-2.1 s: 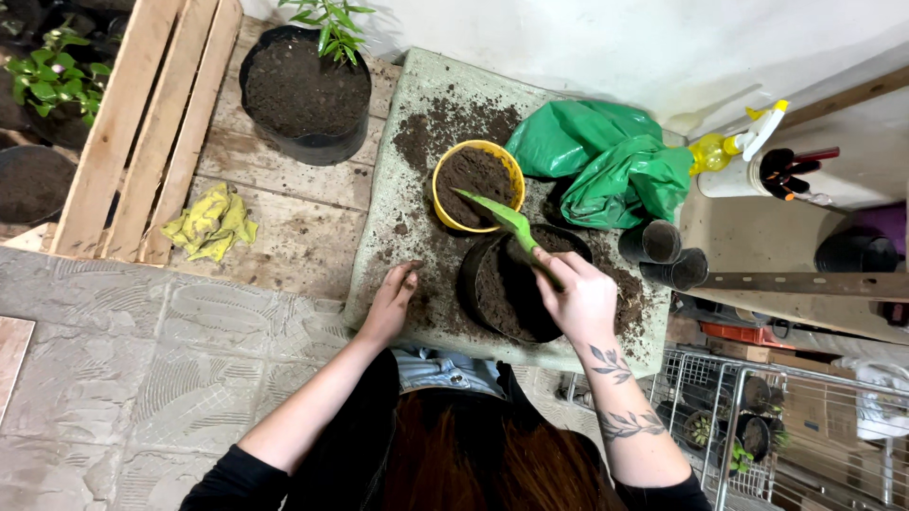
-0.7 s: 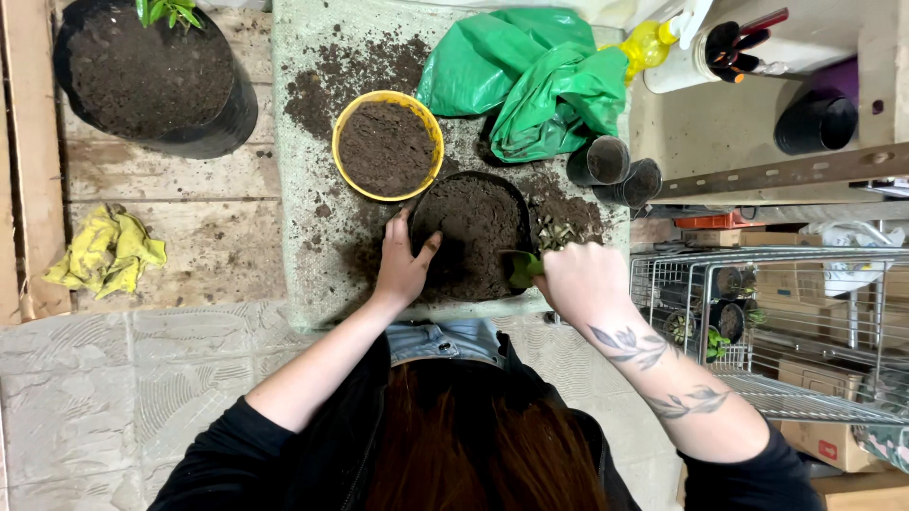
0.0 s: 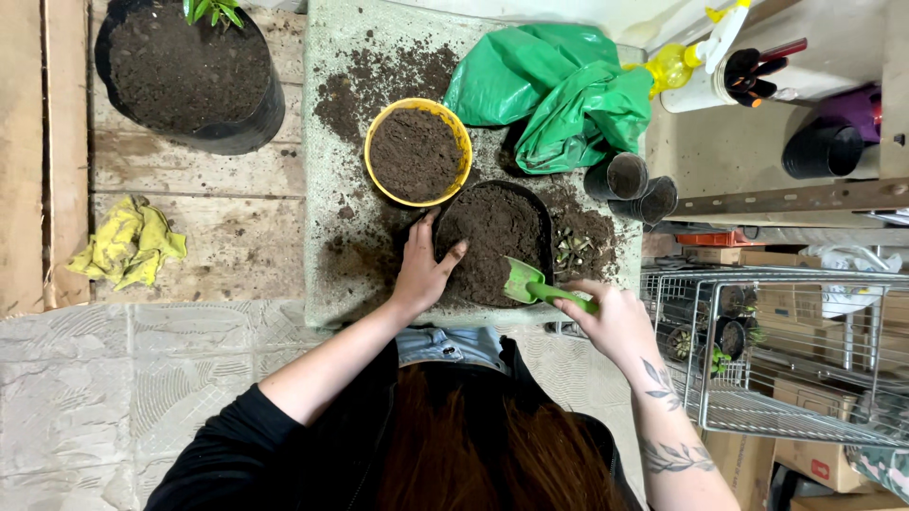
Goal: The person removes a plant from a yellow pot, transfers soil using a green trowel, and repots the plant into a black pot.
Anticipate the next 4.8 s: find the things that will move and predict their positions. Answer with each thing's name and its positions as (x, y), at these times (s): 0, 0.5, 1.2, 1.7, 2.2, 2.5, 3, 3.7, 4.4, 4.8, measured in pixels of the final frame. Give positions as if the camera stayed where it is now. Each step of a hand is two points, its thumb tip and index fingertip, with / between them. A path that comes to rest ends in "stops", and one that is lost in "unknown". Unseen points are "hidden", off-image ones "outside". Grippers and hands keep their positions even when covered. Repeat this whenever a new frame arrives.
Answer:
green trowel: (530, 287) (516, 287) (537, 284) (518, 199) (485, 178) (479, 169) (479, 167) (456, 200) (482, 178) (518, 172)
left hand: (465, 239)/(436, 208) (462, 236)/(436, 208) (396, 226)/(395, 215) (354, 242)/(358, 235) (383, 154)/(354, 130) (388, 140)/(371, 117) (371, 139)/(367, 112) (371, 172)/(363, 144) (398, 179)/(366, 143) (448, 187)/(426, 120)
right hand: (557, 305)/(557, 291) (536, 304)/(532, 293) (577, 315)/(573, 301) (557, 240)/(564, 215) (498, 216)/(501, 191) (489, 222)/(488, 199) (494, 232)/(492, 208) (483, 265)/(475, 245) (501, 231)/(496, 211) (536, 226)/(537, 204)

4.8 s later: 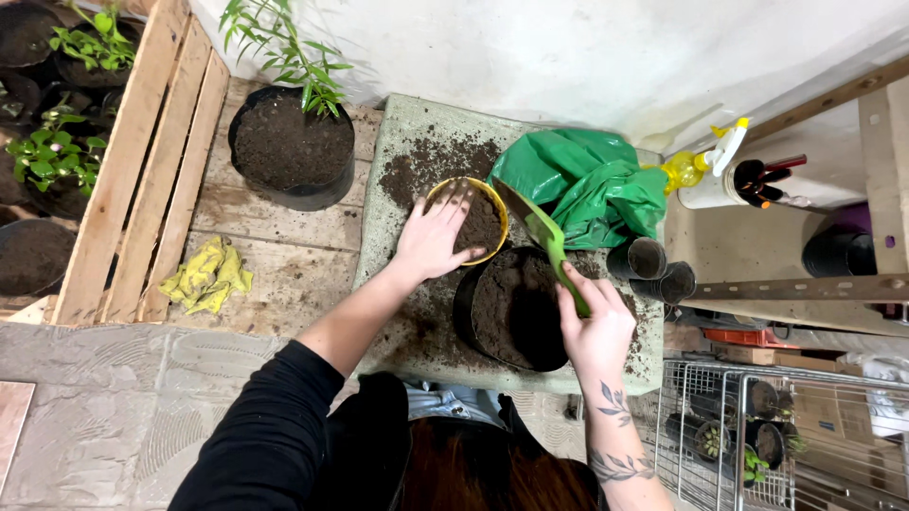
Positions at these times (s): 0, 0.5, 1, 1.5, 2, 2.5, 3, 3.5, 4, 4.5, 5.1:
green trowel: (548, 238) (624, 297) (675, 322) (720, 338) (720, 325) (708, 332) (685, 350) (645, 340) (638, 331) stops
left hand: (485, 249)/(473, 194) (487, 248)/(494, 222) (518, 291)/(525, 291) (500, 275)/(508, 267) (486, 240)/(479, 207) (492, 312)/(515, 297) (509, 289)/(526, 269) (486, 225)/(474, 186) (538, 294)/(533, 272) (508, 335)/(525, 309) (517, 281)/(528, 257)
right hand: (562, 286)/(564, 266) (634, 355)/(643, 337) (683, 383)/(698, 367) (733, 401)/(744, 383) (739, 381)/(748, 361) (728, 384)/(734, 360) (700, 396)/(705, 376) (645, 384)/(650, 371) (636, 369)/(646, 358) (648, 379)/(670, 371) (698, 374)/(721, 367)

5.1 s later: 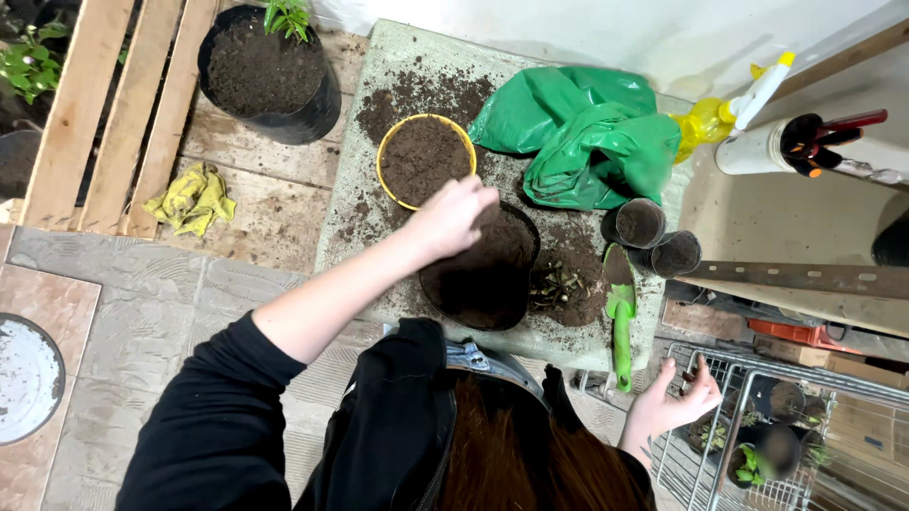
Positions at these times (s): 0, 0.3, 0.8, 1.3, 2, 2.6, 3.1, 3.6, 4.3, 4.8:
left hand: (478, 236)/(493, 211) (446, 182)/(449, 147) (458, 266)/(462, 272) (488, 266)/(487, 272) (477, 283)/(502, 267) (476, 269)/(503, 266) (498, 281)/(505, 282) (468, 264)/(484, 260) (533, 351)/(545, 330) (576, 336)/(544, 294)
right hand: (674, 361)/(701, 357) (674, 362)/(702, 358) (563, 330)/(568, 318) (498, 323)/(501, 314) (495, 324)/(502, 310) (496, 324)/(504, 311) (495, 325)/(502, 315) (500, 333)/(506, 320) (599, 341)/(624, 318) (593, 322)/(592, 248)

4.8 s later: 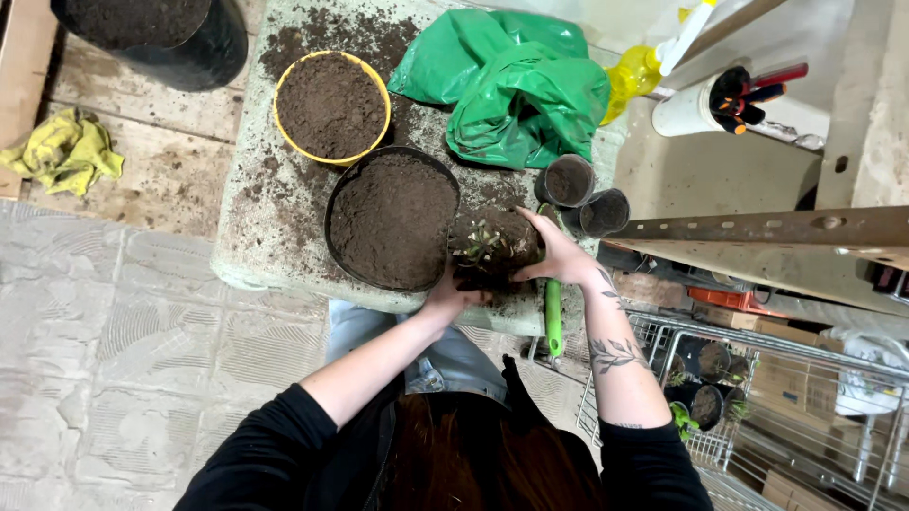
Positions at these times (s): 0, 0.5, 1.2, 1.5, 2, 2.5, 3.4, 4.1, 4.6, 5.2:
small plant with root ball: (493, 246) (534, 263) (401, 207) (396, 210) (379, 203) (393, 210) (397, 214) (379, 202) (379, 199) (371, 201)
left hand: (496, 298)/(469, 256) (506, 324)/(494, 243) (351, 261)/(359, 186) (353, 249)/(354, 187) (340, 240)/(347, 165) (356, 248)/(388, 173) (364, 248)/(393, 173) (359, 257)/(367, 166) (361, 263)/(365, 170) (323, 237)/(327, 177)
right hand: (515, 283)/(517, 207) (555, 303)/(567, 227) (423, 257)/(444, 180) (419, 259)/(438, 194) (405, 255)/(428, 184) (407, 261)/(434, 199) (415, 257)/(433, 202) (410, 269)/(424, 186) (419, 271)/(426, 190) (461, 216)/(441, 176)

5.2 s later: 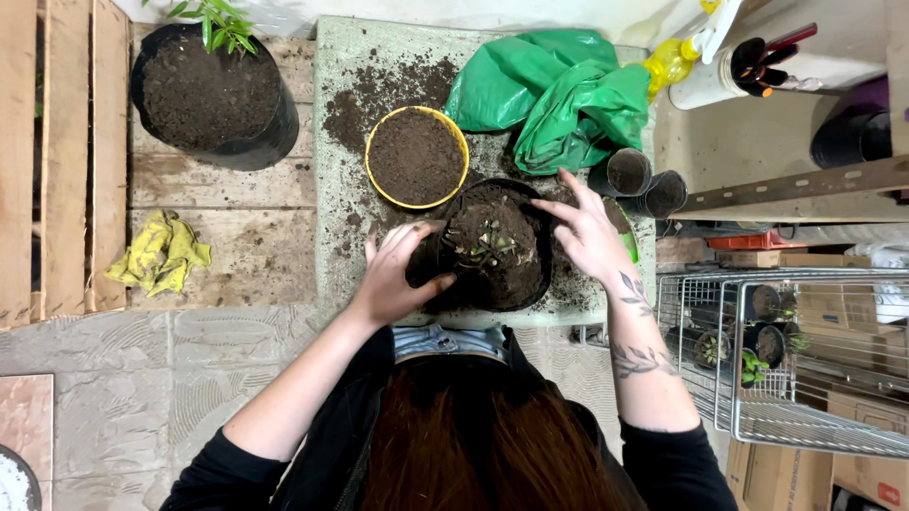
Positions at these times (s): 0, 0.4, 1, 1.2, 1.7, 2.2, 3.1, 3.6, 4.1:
left hand: (456, 281)/(441, 226) (462, 285)/(449, 242) (457, 290)/(442, 249) (457, 277)/(433, 245) (456, 299)/(442, 292) (510, 311)/(475, 283) (536, 333)/(513, 311) (572, 317)/(540, 292) (602, 301)/(551, 269)
right hand: (562, 233)/(533, 201) (553, 277)/(550, 253) (549, 264)/(559, 257) (546, 257)/(552, 240) (535, 212)/(531, 195) (515, 231)/(505, 207) (611, 224)/(592, 209) (625, 223)/(606, 208) (610, 227)/(588, 213)

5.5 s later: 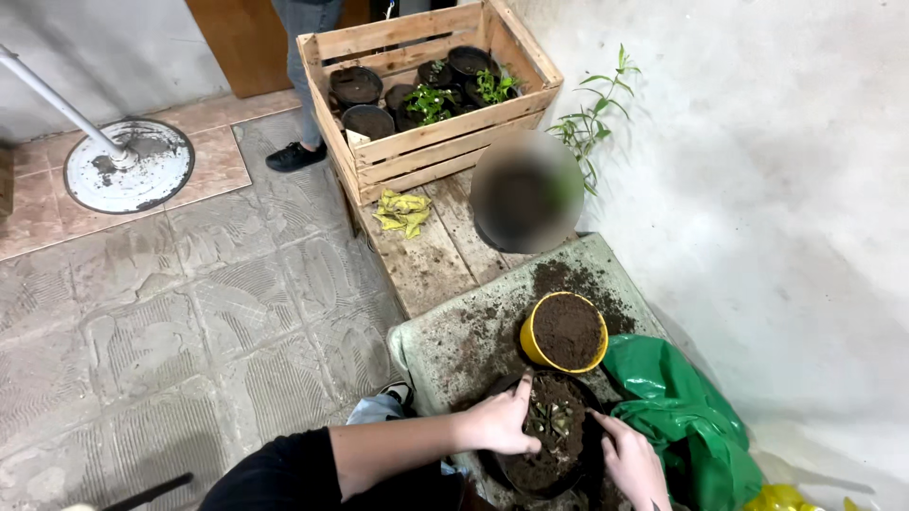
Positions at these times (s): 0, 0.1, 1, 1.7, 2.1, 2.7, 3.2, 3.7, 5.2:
soft black pot: (544, 434) (544, 434) (544, 428) (540, 428) (534, 424) (524, 441) outside outside outside
small plant with root ball: (550, 426) (550, 426) (553, 421) (543, 417) (541, 415) (533, 429) outside outside outside
left hand: (543, 450)/(528, 368) (546, 449)/(529, 367) (542, 389)/(533, 373) (496, 421)/(476, 418) (497, 440)/(471, 437) (481, 416)/(454, 420) outside/(487, 486) outside outside
right hand: (608, 443)/(593, 412) (607, 440)/(592, 410) (612, 432)/(606, 411) (608, 414)/(619, 396) (595, 418)/(592, 420) (595, 473)/(590, 487) outside outside outside

